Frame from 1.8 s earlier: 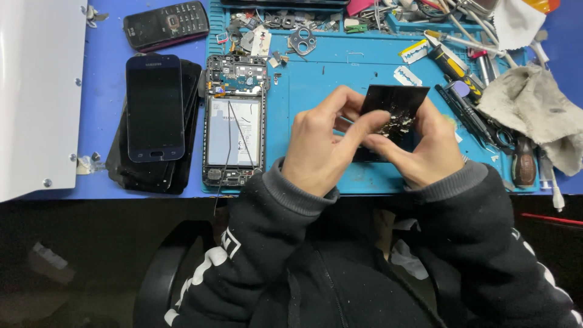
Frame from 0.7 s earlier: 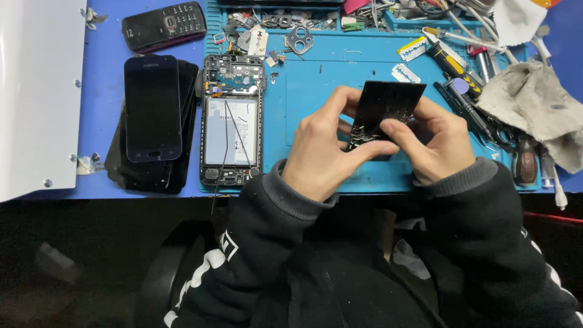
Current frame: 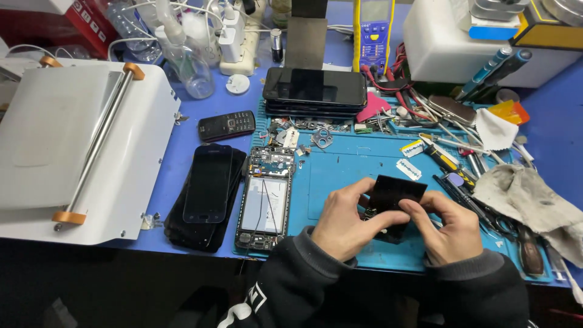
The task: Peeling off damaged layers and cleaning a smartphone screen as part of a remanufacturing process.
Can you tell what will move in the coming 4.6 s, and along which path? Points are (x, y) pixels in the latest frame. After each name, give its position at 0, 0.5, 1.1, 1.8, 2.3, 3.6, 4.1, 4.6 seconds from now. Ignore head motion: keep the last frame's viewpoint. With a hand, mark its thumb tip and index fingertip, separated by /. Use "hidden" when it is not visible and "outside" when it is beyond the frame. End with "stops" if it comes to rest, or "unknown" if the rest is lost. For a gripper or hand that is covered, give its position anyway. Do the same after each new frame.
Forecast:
black smartphone screen panel: (394, 209) (390, 209) (388, 210) (394, 212) (391, 210) (380, 203) stops
left hand: (402, 216)/(385, 196) (398, 202)/(394, 189) (397, 197)/(389, 191) (400, 203)/(390, 197) (389, 195)/(380, 190) (389, 192)/(380, 185) (397, 218)/(379, 185) (396, 207)/(379, 184)
right hand: (407, 208)/(411, 205) (399, 227)/(401, 210) (398, 226)/(400, 208) (408, 214)/(411, 214) (404, 211)/(407, 209) (392, 210)/(400, 188) (399, 202)/(406, 201) (405, 204)/(407, 194)

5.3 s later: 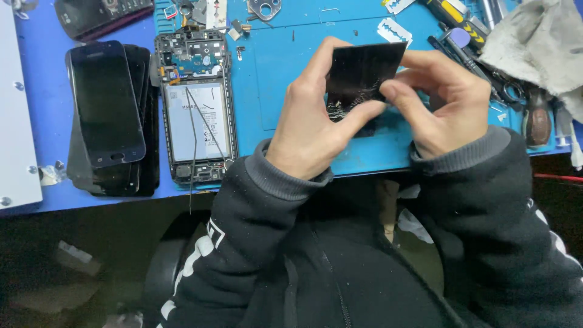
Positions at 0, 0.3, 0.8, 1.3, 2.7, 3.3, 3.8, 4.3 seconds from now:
left hand: (381, 100)/(359, 55) (382, 86)/(362, 62) (382, 90)/(363, 66) (379, 88)/(362, 71) (370, 87)/(357, 70) (369, 73)/(359, 62) (399, 107)/(368, 71) (398, 118)/(370, 64)
right hand: (390, 88)/(393, 61) (394, 93)/(395, 62) (385, 111)/(389, 65) (377, 110)/(386, 70) (373, 115)/(381, 75) (375, 112)/(381, 67) (385, 111)/(392, 73) (391, 91)/(392, 74)

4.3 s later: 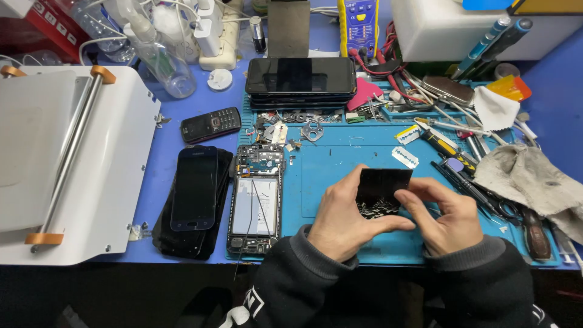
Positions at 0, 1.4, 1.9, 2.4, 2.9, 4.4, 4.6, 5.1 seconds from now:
left hand: (406, 216)/(385, 180) (401, 205)/(387, 185) (400, 213)/(380, 183) (393, 212)/(377, 181) (388, 209)/(375, 181) (395, 201)/(381, 182) (391, 203)/(375, 176) (392, 197)/(380, 179)
right hand: (403, 199)/(403, 187) (398, 214)/(401, 192) (402, 201)/(401, 190) (400, 200)/(403, 192) (398, 199)/(401, 192) (393, 219)/(399, 189) (401, 209)/(400, 188) (392, 226)/(399, 186)

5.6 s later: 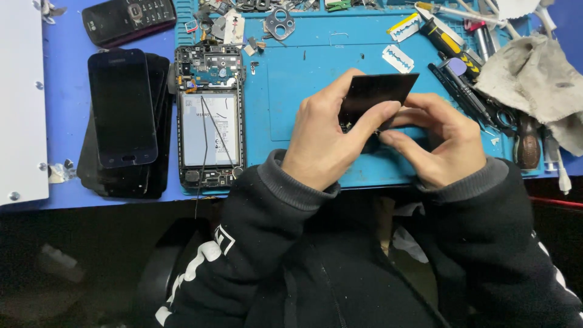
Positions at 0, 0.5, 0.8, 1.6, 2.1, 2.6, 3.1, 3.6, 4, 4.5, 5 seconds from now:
left hand: (395, 117)/(380, 89) (388, 120)/(377, 92) (380, 124)/(368, 82) (378, 115)/(368, 92) (377, 119)/(360, 89) (375, 135)/(353, 87) (364, 129)/(349, 91) (363, 115)/(351, 92) (379, 129)/(358, 88) (379, 144)/(352, 88) (364, 124)/(348, 90)
right hand: (390, 136)/(400, 98) (390, 132)/(398, 97) (393, 120)/(392, 98) (385, 134)/(392, 98) (388, 129)/(392, 97) (376, 113)/(389, 101) (378, 105)/(385, 98) (368, 132)/(385, 100) (368, 127)/(385, 98) (371, 115)/(385, 100) (379, 119)/(385, 93)

